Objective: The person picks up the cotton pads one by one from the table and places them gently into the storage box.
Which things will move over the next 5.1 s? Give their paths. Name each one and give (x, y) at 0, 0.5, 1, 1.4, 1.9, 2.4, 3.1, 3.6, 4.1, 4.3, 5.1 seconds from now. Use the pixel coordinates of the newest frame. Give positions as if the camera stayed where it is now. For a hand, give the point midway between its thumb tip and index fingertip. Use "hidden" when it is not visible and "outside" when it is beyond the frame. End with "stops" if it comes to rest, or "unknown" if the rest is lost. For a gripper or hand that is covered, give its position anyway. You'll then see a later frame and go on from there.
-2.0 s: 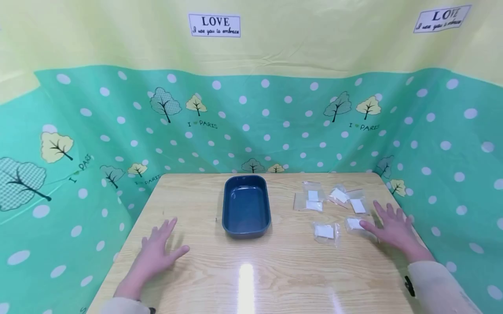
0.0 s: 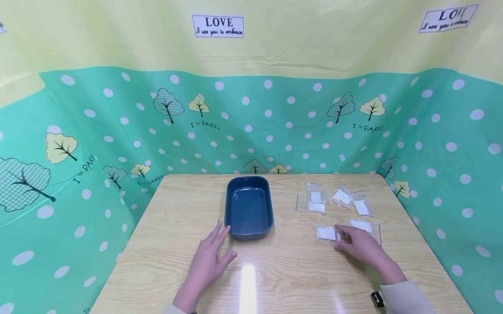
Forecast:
cotton pad in clear zip bag: (327, 233) (325, 234) (314, 229) (298, 212) (259, 206) (247, 220) (253, 220) stops
left hand: (229, 242) (231, 246) (232, 248) (234, 250) stops
right hand: (333, 236) (333, 238) (320, 226) (303, 208) (266, 202) (248, 216) (251, 216) (305, 217) (355, 233) (355, 233) (355, 226)

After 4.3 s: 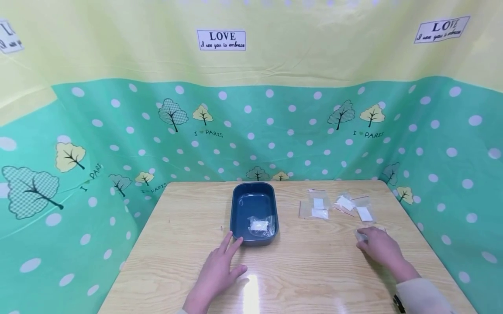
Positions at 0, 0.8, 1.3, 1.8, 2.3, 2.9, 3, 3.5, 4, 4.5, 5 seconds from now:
cotton pad in clear zip bag: (361, 235) (361, 229) (338, 224) (316, 222) (292, 217) (269, 215) (268, 216) (264, 220) (261, 218) (261, 218) (250, 212)
right hand: (358, 239) (358, 231) (339, 217) (323, 210) (297, 207) (272, 209) (271, 211) (269, 216) (266, 211) (264, 215) (258, 221)

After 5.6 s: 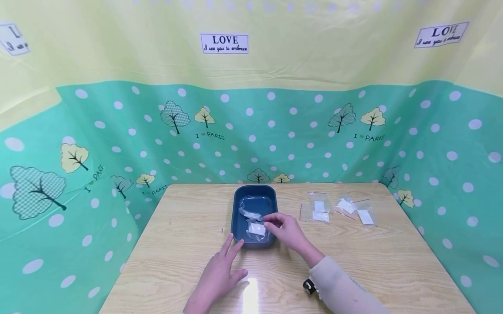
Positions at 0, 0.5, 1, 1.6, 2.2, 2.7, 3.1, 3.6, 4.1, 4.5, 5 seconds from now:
right hand: (262, 223) (262, 222) (262, 223) (262, 223) (265, 221) (280, 216) (287, 218) (313, 218) (318, 217) (316, 218) (314, 204)

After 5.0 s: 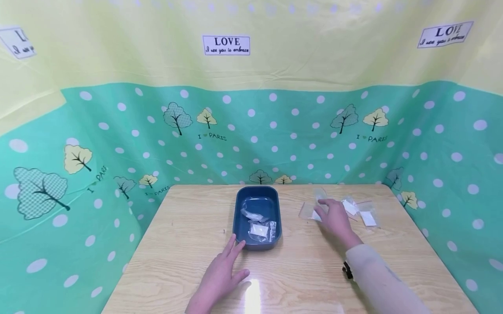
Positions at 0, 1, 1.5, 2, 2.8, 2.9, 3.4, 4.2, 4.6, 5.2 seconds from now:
cotton pad in clear zip bag: (320, 198) (270, 222) (261, 213) (262, 223) (253, 230) stops
right hand: (316, 205) (272, 215) (267, 209) (268, 215) (278, 213) (286, 213) (317, 217) (316, 224) (316, 224) (309, 220)

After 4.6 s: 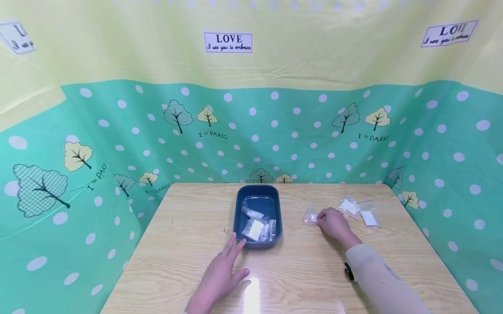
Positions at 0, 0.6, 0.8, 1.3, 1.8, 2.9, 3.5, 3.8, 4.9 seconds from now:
cotton pad in clear zip bag: (311, 217) (310, 217) (309, 217) (309, 216) (303, 217) (262, 208) stops
right hand: (316, 223) (310, 219) (311, 219) (310, 218) (301, 218) (273, 208) (277, 216) (314, 213) (367, 227)

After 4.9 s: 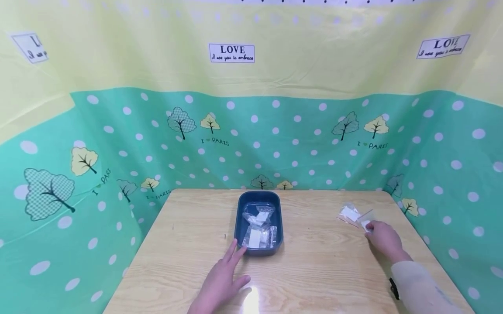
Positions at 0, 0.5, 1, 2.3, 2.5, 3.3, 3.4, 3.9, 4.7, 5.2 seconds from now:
cotton pad in clear zip bag: (366, 222) (365, 221) (365, 222) (347, 199) (325, 196) (299, 204) (299, 204) (302, 208) (291, 207) (266, 214)
right hand: (368, 233) (368, 235) (367, 235) (344, 207) (323, 204) (294, 216) (295, 217) (296, 219) (286, 218) (257, 229)

